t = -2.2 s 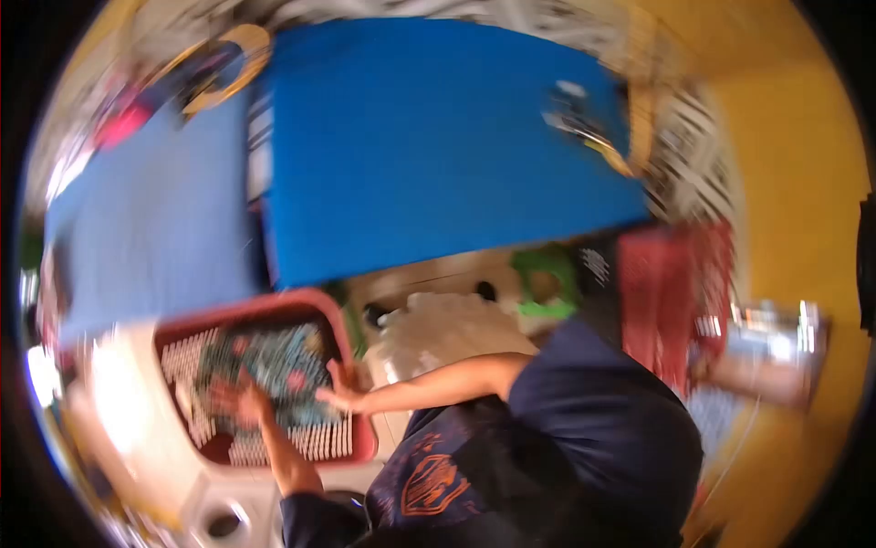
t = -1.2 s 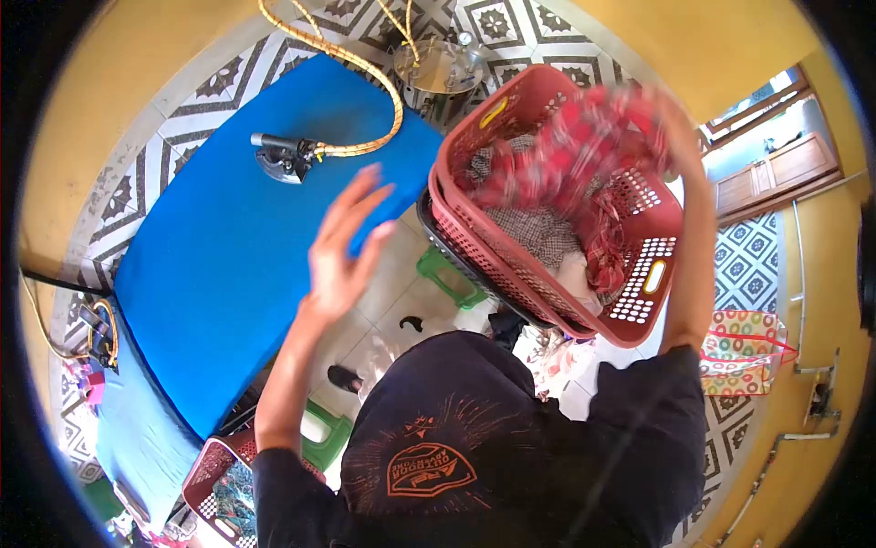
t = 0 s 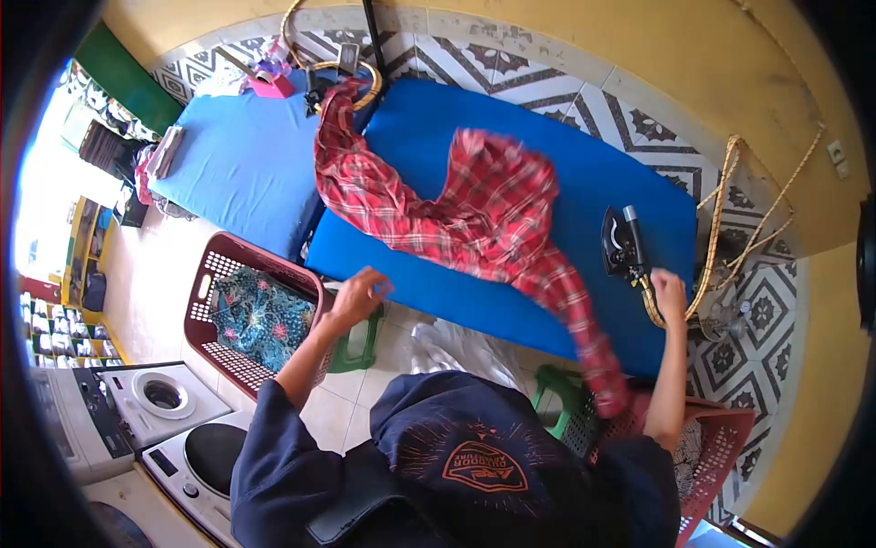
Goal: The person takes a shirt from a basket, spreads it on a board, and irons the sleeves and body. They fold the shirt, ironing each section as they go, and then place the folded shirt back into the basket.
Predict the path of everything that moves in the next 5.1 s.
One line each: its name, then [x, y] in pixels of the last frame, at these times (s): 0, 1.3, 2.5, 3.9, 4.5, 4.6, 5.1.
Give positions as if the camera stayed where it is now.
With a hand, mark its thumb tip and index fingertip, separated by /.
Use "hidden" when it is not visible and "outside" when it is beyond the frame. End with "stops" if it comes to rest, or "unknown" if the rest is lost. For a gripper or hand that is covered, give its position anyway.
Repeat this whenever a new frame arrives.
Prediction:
red plaid shirt: [479, 219] [426, 250] [344, 288] [528, 261] [520, 266] [522, 263] [530, 268]
black steam iron with yellow hose: [623, 244] [623, 244] [623, 244] [623, 244] [623, 244] [623, 244] [636, 210]
left hand: [390, 283]/[386, 278] [370, 327]/[354, 338] [104, 149]/[107, 82] [486, 191]/[496, 186] [524, 235]/[545, 224] [529, 236]/[550, 225] [532, 245]/[553, 231]
right hand: [654, 277]/[660, 279] [551, 280]/[557, 265] [657, 169]/[660, 140] [602, 255]/[607, 250] [608, 270]/[594, 254] [613, 264]/[605, 250] [643, 183]/[655, 195]

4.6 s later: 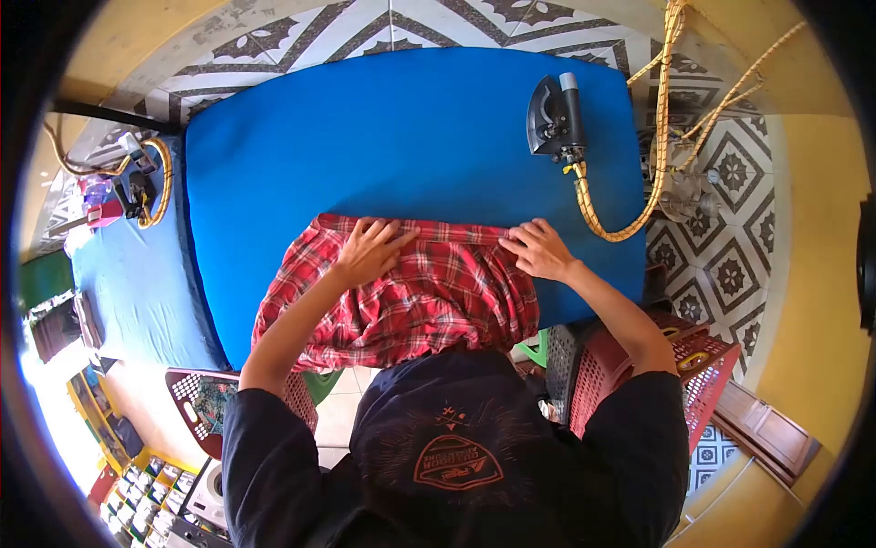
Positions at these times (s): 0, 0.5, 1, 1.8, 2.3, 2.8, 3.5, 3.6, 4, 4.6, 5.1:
red plaid shirt: [404, 295] [417, 290] [419, 293] [346, 314] [397, 299] [413, 326] [469, 545] outside outside [357, 477] [315, 484]
black steam iron with yellow hose: [554, 119] [544, 121] [513, 171] [334, 221] [537, 231] [575, 222] stops
left hand: [398, 253]/[417, 228] [408, 260]/[425, 234] [410, 262]/[427, 235] [225, 195]/[234, 166] [437, 217]/[439, 203] [490, 290]/[484, 283] outside outside outside [251, 506]/[252, 493] [163, 483]/[165, 471]
right hand: [523, 237]/[505, 226] [539, 93]/[563, 99] [499, 165]/[508, 143] [302, 243]/[306, 222] [521, 224]/[538, 200] [492, 320]/[495, 316] [529, 475]/[516, 459] [563, 478]/[552, 460] [689, 411]/[689, 377] [431, 446]/[416, 440] [624, 343]/[616, 326]

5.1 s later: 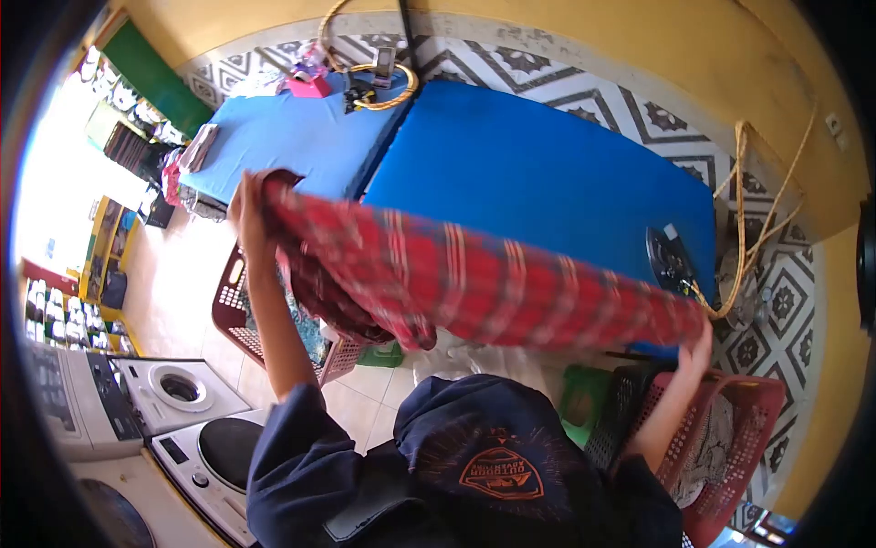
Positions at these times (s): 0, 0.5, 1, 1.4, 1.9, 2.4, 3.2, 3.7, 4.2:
red plaid shirt: [438, 281] [501, 207] [482, 201] [497, 210] [509, 210] [498, 227] [512, 212] [476, 220] [458, 212]
black steam iron with yellow hose: [669, 259] [669, 259] [669, 259] [669, 259] [669, 259] [669, 259] [656, 248] [584, 236] [530, 203]
left hand: [247, 179]/[261, 180] [500, 198]/[503, 176] [482, 234]/[498, 198] [468, 237]/[502, 212] [471, 237]/[504, 214] [469, 242]/[500, 222] [510, 200]/[521, 182] [456, 167]/[454, 163] [445, 157]/[438, 158]
right hand: [703, 315]/[697, 303] [626, 260]/[625, 257] [609, 249]/[605, 237] [635, 273]/[639, 272] [643, 265]/[645, 262] [638, 255]/[644, 243] [647, 239]/[654, 234] [562, 233]/[571, 225] [506, 199]/[519, 193]

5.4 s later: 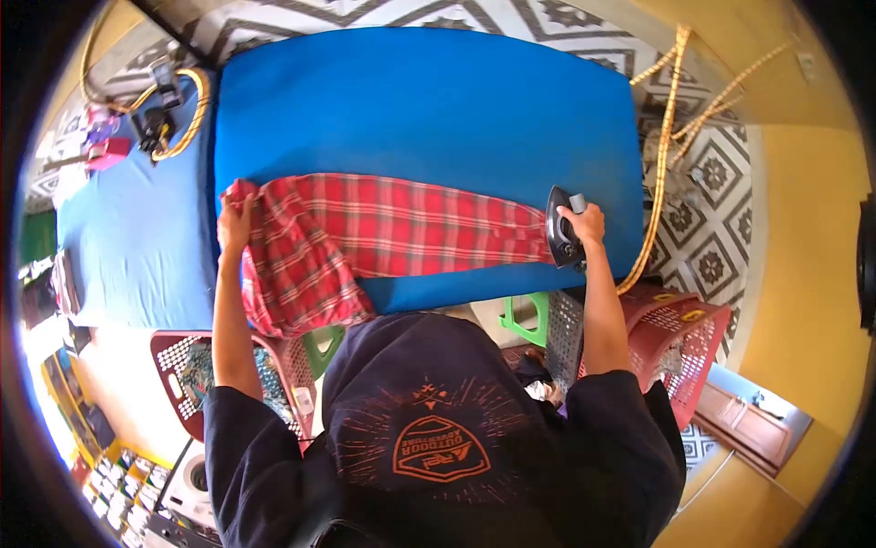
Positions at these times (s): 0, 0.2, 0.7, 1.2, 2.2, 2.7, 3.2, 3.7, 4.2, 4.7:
red plaid shirt: [342, 240] [358, 238] [316, 137] [324, 193] [310, 201] [300, 189] [317, 197] [326, 187] [403, 176] [367, 248]
black steam iron with yellow hose: [567, 226] [599, 220] [609, 226] [609, 226] [501, 208] [359, 239] [452, 236] [578, 210] [600, 179] [600, 179]
right hand: [555, 209]/[576, 208] [585, 198]/[593, 189] [627, 137]/[631, 133] [585, 241]/[580, 223] [478, 212]/[484, 184] [337, 274]/[334, 255] [424, 236]/[439, 217] [575, 197]/[592, 185] [743, 193]/[749, 169] [748, 513]/[759, 522]

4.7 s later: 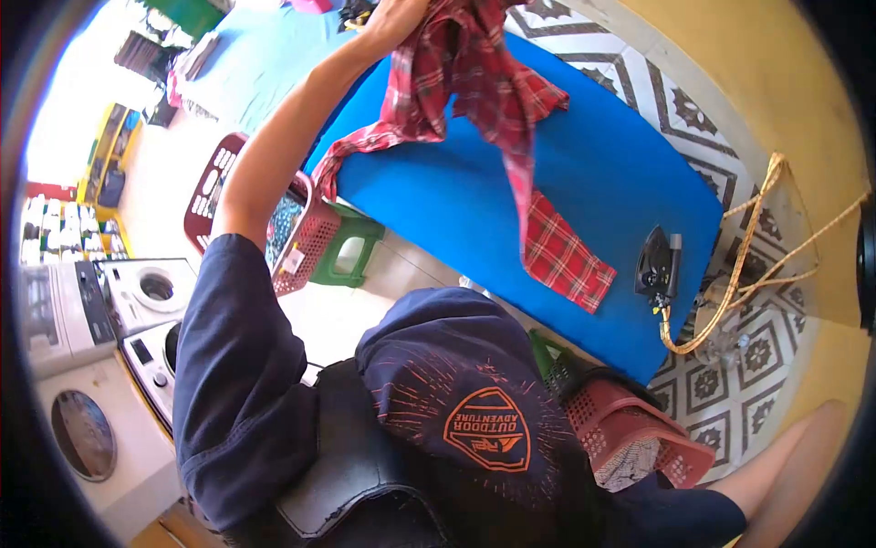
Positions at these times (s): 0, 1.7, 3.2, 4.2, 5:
red plaid shirt: [465, 89] [358, 131] [463, 236] [379, 185] [424, 186]
left hand: outside [157, 336]/[133, 206] [332, 322]/[337, 309] [246, 112]/[256, 97] [447, 203]/[489, 186]

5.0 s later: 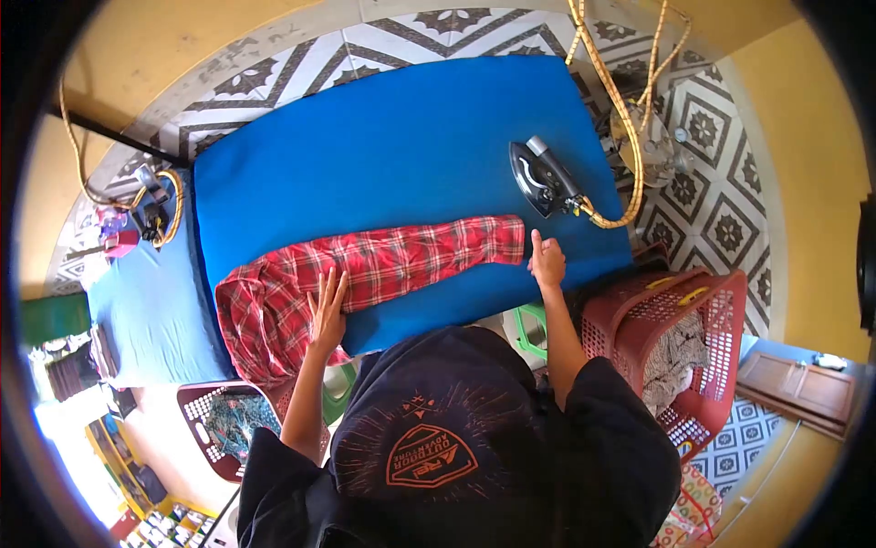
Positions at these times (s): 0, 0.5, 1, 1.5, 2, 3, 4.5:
red plaid shirt: [322, 288] [324, 295] [315, 295] [315, 295] [315, 295] [315, 295] [316, 216]
black steam iron with yellow hose: [543, 177] [543, 177] [534, 177] [497, 243] [398, 262] [368, 263] [572, 198]
left hand: [335, 315]/[346, 273] [375, 288]/[374, 256] [208, 537]/[186, 523] unknown
right hand: [530, 231]/[533, 251] [538, 171]/[559, 158] [520, 163]/[534, 146] [474, 258]/[478, 233] [366, 276]/[368, 251] [337, 260]/[354, 241] [566, 238]/[562, 225]

